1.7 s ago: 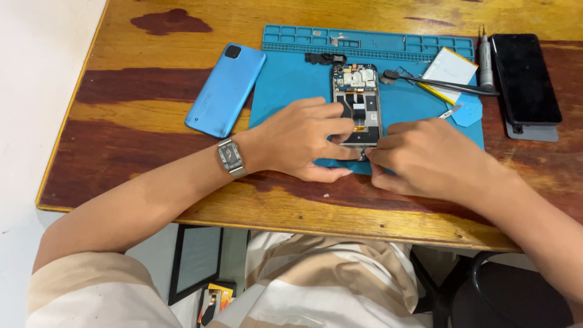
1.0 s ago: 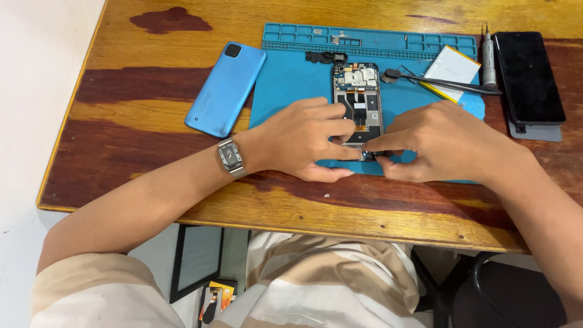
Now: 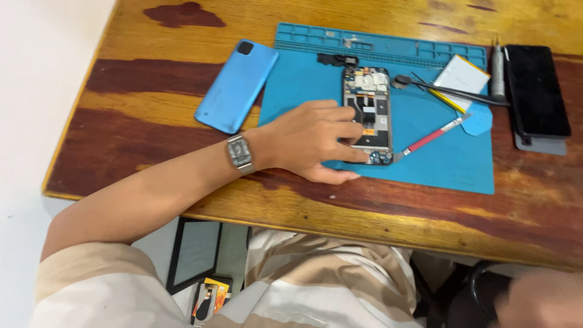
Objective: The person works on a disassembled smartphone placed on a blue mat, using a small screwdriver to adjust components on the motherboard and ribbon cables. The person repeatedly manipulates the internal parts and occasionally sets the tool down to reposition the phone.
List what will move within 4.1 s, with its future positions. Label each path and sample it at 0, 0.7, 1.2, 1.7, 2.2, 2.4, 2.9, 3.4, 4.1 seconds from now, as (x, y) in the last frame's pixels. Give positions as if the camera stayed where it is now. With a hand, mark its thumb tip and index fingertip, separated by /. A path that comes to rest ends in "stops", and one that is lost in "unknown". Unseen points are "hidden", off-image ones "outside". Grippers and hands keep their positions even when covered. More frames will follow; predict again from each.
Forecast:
right hand: (455, 325)/(448, 305) (395, 170)/(392, 157) (395, 173)/(388, 163) stops

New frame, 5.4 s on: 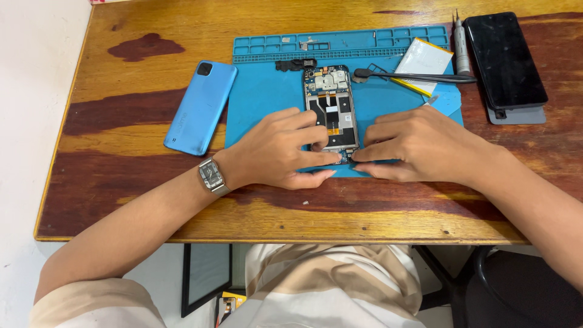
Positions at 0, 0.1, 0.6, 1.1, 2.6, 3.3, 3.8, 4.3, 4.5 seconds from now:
right hand: (366, 172)/(362, 158) (367, 172)/(362, 158) (364, 173)/(361, 159) (366, 170)/(361, 157) (364, 171)/(354, 159) (363, 172)/(354, 161) (366, 172)/(353, 159) (365, 174)/(352, 160) (362, 175)/(348, 160)

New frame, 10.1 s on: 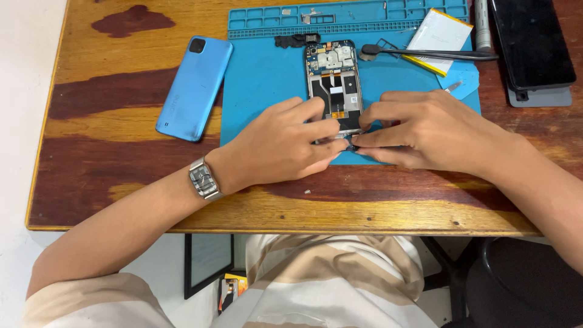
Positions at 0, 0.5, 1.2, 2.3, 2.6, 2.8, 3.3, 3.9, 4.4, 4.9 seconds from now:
left hand: (331, 160)/(341, 145) (327, 164)/(340, 148) (330, 162)/(337, 148) stops
right hand: (369, 158)/(361, 145) (370, 159)/(360, 148) (372, 161)/(356, 145) (374, 158)/(360, 140) (377, 154)/(361, 137) (378, 153)/(363, 141) (377, 154)/(360, 142) (380, 159)/(361, 144) (385, 160)/(360, 147) (373, 160)/(357, 149)

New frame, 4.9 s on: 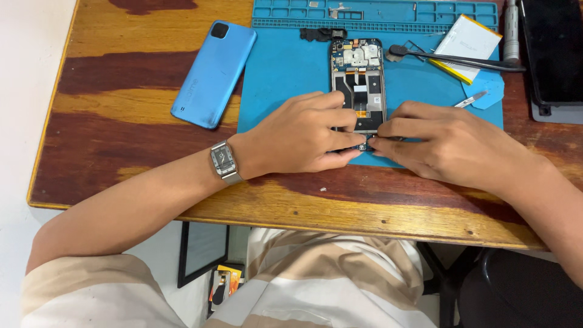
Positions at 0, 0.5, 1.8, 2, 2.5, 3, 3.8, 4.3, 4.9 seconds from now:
left hand: (354, 157)/(355, 143) (353, 158)/(354, 142) (353, 154)/(371, 144) (353, 148)/(365, 135) (352, 154)/(356, 138) (353, 153)/(357, 137) (353, 157)/(351, 144) (358, 156)/(354, 142) (358, 156)/(359, 144)

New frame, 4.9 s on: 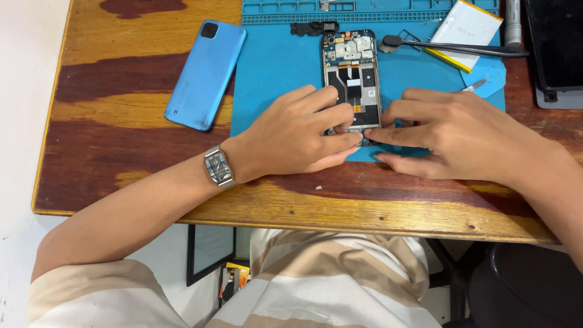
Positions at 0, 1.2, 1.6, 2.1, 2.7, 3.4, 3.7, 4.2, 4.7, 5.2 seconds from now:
right hand: (389, 163)/(376, 139) (388, 163)/(375, 136) (390, 165)/(386, 140) (388, 158)/(383, 138) (390, 165)/(383, 143) (384, 165)/(369, 135) (385, 167)/(374, 136) (388, 159)/(377, 134) (386, 153)/(377, 134) (382, 149)/(375, 133)

